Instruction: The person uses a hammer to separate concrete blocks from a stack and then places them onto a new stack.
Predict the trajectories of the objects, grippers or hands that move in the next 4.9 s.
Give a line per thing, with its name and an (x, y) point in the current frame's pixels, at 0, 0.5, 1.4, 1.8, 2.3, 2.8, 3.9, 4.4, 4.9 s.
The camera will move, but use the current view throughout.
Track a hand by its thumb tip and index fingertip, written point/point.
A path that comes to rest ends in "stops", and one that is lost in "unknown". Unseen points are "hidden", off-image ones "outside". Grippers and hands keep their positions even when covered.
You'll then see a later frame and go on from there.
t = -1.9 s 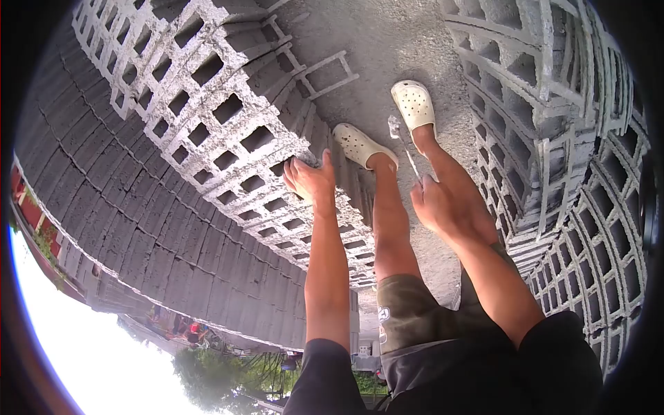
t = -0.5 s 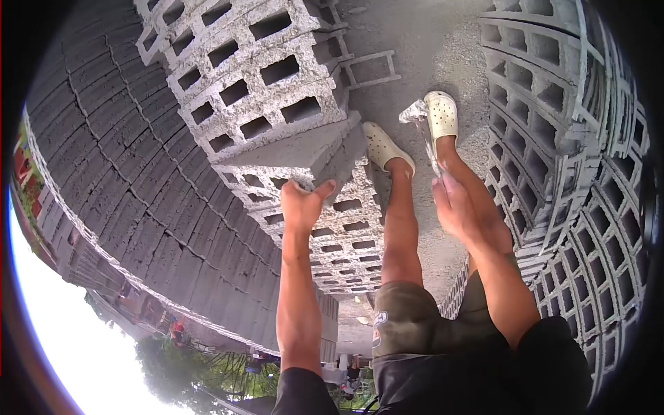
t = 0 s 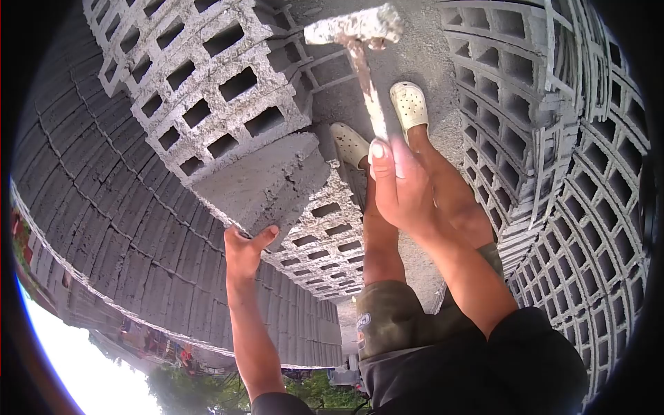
cement-crusted hammer: (364, 75) (389, 71) (370, 157) (381, 150) (400, 152) (407, 168) (406, 203) (258, 302) (304, 260)
hollow concrete block: (264, 187) (263, 188) (257, 185) (264, 166) (258, 171) stops
hollow concrete block: (263, 217) (263, 217) (263, 217) (263, 217) (263, 217) (277, 188) (269, 203) stops
left hand: (276, 228)/(266, 210) (275, 227)/(266, 212) (292, 204)/(276, 213) (340, 133)/(329, 143) (337, 184)/(311, 187) (340, 169)/(330, 178) (403, 276)/(402, 273) (419, 215)/(414, 206) (424, 213)/(422, 206)
right hand: (367, 159)/(373, 160) (388, 143)/(393, 154) (383, 199)/(390, 205) (398, 196)/(405, 205) (422, 187)/(427, 188) (422, 200)/(427, 196) (428, 216)/(436, 207) (294, 293)/(312, 282) (330, 269)/(344, 254)

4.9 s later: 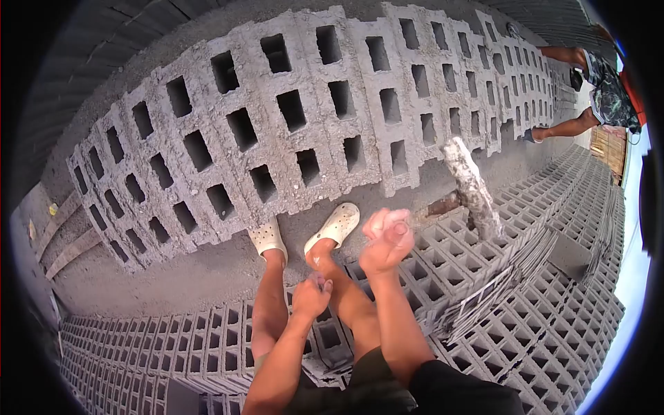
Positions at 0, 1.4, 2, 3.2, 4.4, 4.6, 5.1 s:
cement-crusted hammer: (448, 202) (375, 259) (397, 255) (379, 263) (329, 197) (335, 191) (336, 173)
hollow concrete block: (341, 99) (331, 101) (327, 102) (344, 104) stops
hollow concrete block: (292, 110) (292, 110) (292, 110) (292, 110) (292, 110) (278, 103) (277, 105)
left hand: (329, 284)/(320, 277) (354, 184)/(347, 179) (357, 191)/(347, 179) (369, 195)/(373, 170) (316, 208)/(313, 183) (312, 201)/(296, 174) (308, 199)/(295, 184)
right hand: (392, 227)/(372, 231) (372, 284)/(355, 302) (391, 280)/(376, 297) (381, 284)/(359, 297) (318, 205)/(305, 206) (325, 198)/(315, 199) (335, 170)/(323, 155)

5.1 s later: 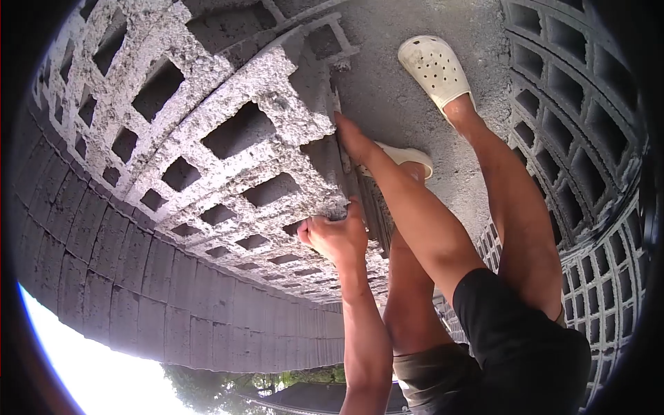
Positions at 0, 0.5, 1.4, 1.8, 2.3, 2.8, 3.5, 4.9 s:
cement-crusted hammer: (337, 95) (366, 109) (510, 119) (460, 99) (400, 136) (352, 72) (352, 101) (527, 116)
hollow concrete block: (217, 215) (217, 215) (217, 215) (217, 215) (217, 215) (220, 212) (253, 201) (253, 195)
hollow concrete block: (254, 241) (270, 236) (289, 228) (282, 228) (255, 244) hidden hidden hidden
left hand: (352, 203)/(329, 223) (354, 243)/(333, 260) (356, 244)/(338, 244) (354, 238)/(337, 250) (365, 214)/(329, 220) (336, 157)/(299, 185) (315, 227)/(297, 223) (307, 248)/(283, 232)
right hand: (327, 110)/(311, 119) (359, 129)/(352, 140) (480, 151)/(452, 156) (450, 149)/(442, 163) (406, 177)/(404, 195) (337, 79)/(325, 93) (340, 116)/(318, 114) (508, 165)/(490, 172)

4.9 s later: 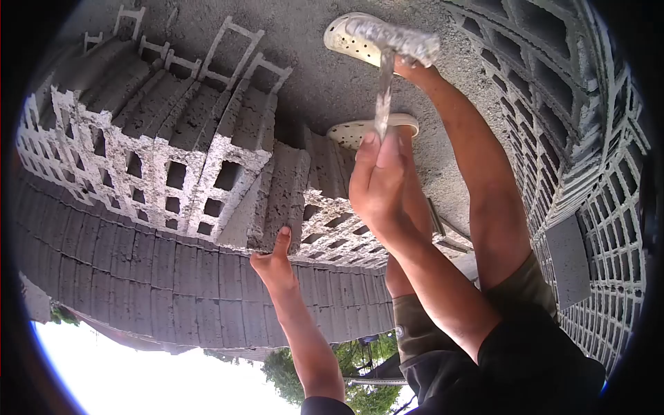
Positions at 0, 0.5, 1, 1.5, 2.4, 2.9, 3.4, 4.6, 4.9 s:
cement-crusted hammer: (386, 78) (333, 82) (348, 164) (383, 151) (422, 161) (397, 178) (375, 178) (393, 173) (420, 165)
hollow concrete block: (266, 202) (265, 199) (247, 229) stops
hollow concrete block: hidden hidden (305, 248) (305, 248) (312, 234) (311, 239) (329, 231) (320, 232) (312, 243)
left hand: (286, 229)/(274, 223) (287, 214)/(277, 213) (283, 178)/(279, 195) (304, 233)/(282, 241) (359, 193)/(354, 205) (364, 199)/(357, 212) (361, 246)/(356, 245) (359, 215)/(349, 227) (355, 221)/(344, 230)
right hand: (370, 136)/(367, 144) (346, 138)/(358, 152) (368, 194)/(379, 194) (402, 187)/(414, 182) (435, 192)/(443, 188) (413, 208)/(419, 208) (388, 204)/(392, 209) (407, 199)/(411, 206) (424, 194)/(432, 197)

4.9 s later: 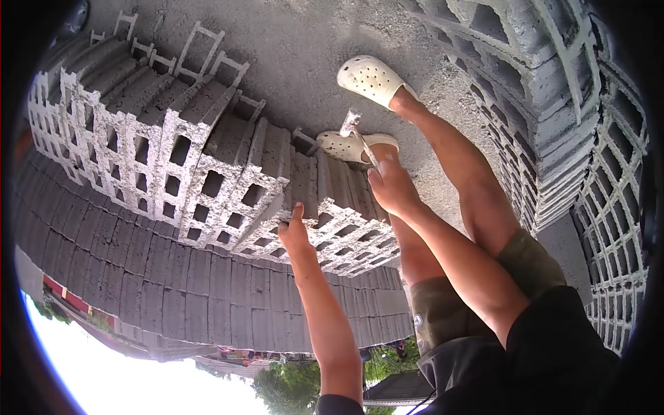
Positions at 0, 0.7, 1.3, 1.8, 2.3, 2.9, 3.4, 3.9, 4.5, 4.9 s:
cement-crusted hammer: (362, 141) (381, 160) (387, 160) (344, 171) (359, 178) (381, 180) (402, 173) (401, 183) (371, 217) (392, 202)
hollow concrete block: hidden (297, 236) (303, 230) (312, 222) (311, 220) (293, 242) stops
left hand: (300, 205)/(294, 218) (340, 191)/(331, 212) (342, 224)/(332, 225) (340, 236)/(327, 239) (341, 238)/(329, 236) (336, 211)/(324, 222) (366, 203)/(350, 222) (367, 247)/(360, 246) (356, 273)/(342, 265) (355, 271)/(344, 266)
right hand: (367, 171)/(380, 177) (388, 188)/(397, 186) (393, 188)/(400, 193) (356, 194)/(362, 202) (369, 198)/(373, 202) (399, 210)/(407, 211) (423, 201)/(430, 201) (418, 213)/(423, 214) (385, 237)/(391, 240) (417, 237)/(414, 230)

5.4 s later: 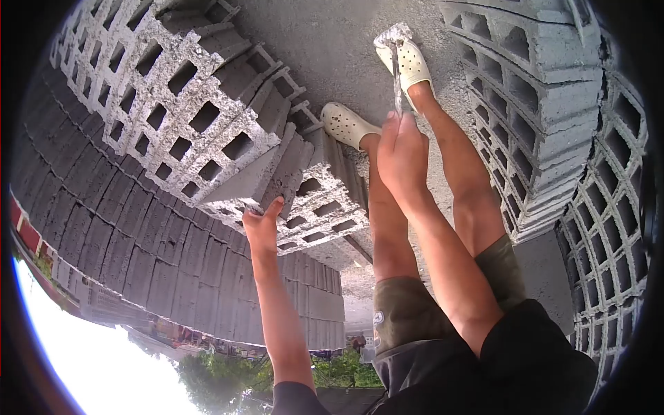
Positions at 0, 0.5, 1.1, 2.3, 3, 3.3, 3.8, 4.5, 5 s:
cement-crusted hammer: (396, 71) (369, 155) (390, 146) (372, 78) (380, 146) (403, 150) (408, 169) (385, 185) (401, 185)
hollow concrete block: (259, 182) (237, 194) stops
hollow concrete block: (271, 204) (271, 204) (271, 205) (294, 192) (275, 205) stops
left hand: (279, 198)/(272, 197) (316, 188)/(292, 189) (337, 167)/(323, 183) (328, 207)/(319, 209) (341, 175)/(326, 184) (360, 196)/(337, 204) (355, 194)/(340, 205) (321, 248)/(312, 241) (322, 249)/(310, 240)
right hand: (389, 119)/(390, 134) (386, 187)/(393, 193) (399, 180)/(406, 186) (377, 110)/(378, 125) (395, 180)/(399, 187) (411, 186)/(413, 193) (411, 200)/(418, 205) (380, 211)/(373, 220) (426, 178)/(413, 186)

